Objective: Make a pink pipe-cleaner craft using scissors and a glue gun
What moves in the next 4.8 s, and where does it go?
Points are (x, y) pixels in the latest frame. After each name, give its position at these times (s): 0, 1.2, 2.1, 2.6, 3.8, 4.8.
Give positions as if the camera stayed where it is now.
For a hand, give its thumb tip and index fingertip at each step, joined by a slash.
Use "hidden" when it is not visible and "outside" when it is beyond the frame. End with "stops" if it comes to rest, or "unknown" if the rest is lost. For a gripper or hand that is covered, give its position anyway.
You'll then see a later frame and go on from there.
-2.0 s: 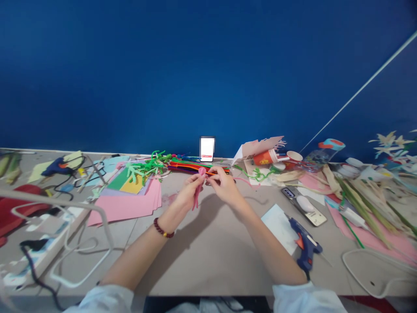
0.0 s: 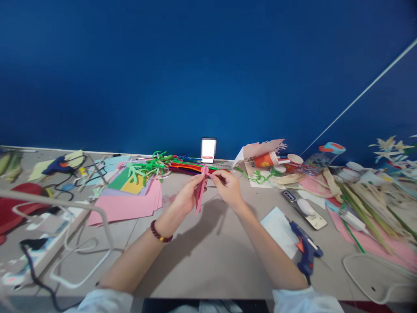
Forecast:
left hand: (205, 174)/(205, 177) (208, 179)/(205, 183) (212, 179)/(212, 178) (209, 177)/(210, 180) (211, 180)/(211, 184) (209, 179)/(210, 185)

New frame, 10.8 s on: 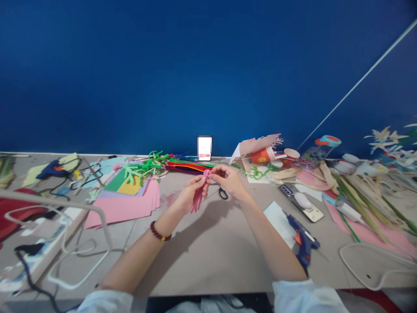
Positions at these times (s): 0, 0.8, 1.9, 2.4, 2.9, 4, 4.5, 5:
left hand: (207, 179)/(208, 183) (206, 180)/(206, 172) (206, 176)/(207, 172) (207, 176)/(208, 178) (206, 179)/(207, 182) stops

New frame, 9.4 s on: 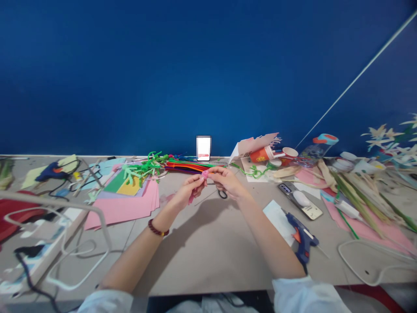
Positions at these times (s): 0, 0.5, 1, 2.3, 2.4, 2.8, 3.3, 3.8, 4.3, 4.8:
left hand: (204, 178)/(205, 185) (202, 173)/(203, 187) (203, 176)/(201, 187) (205, 176)/(204, 174) (205, 175)/(204, 174) (204, 176)/(205, 177) (203, 177)/(205, 177) (206, 178)/(204, 177) (207, 179)/(204, 171) (208, 179)/(207, 174)

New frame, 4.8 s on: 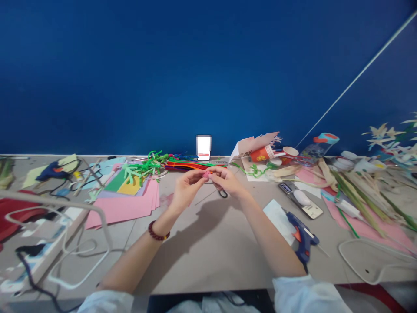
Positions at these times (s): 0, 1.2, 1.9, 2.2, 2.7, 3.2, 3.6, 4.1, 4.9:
pink pipe-cleaner craft: (207, 175) (201, 182) (200, 182) (201, 186) (201, 188) (201, 184) (206, 179) (206, 178) (203, 183)
left hand: (208, 178)/(207, 173) (206, 177)/(203, 173) (205, 174)/(201, 174) (206, 179)/(203, 180) (204, 183)/(204, 184) (205, 175)/(207, 185) stops
right hand: (209, 174)/(207, 173) (210, 176)/(212, 177) (208, 178)/(209, 178) (209, 180)/(211, 175) (208, 187)/(201, 180) (208, 181)/(204, 178) (209, 179)/(203, 177) (208, 180)/(202, 179) (207, 182)/(201, 181)

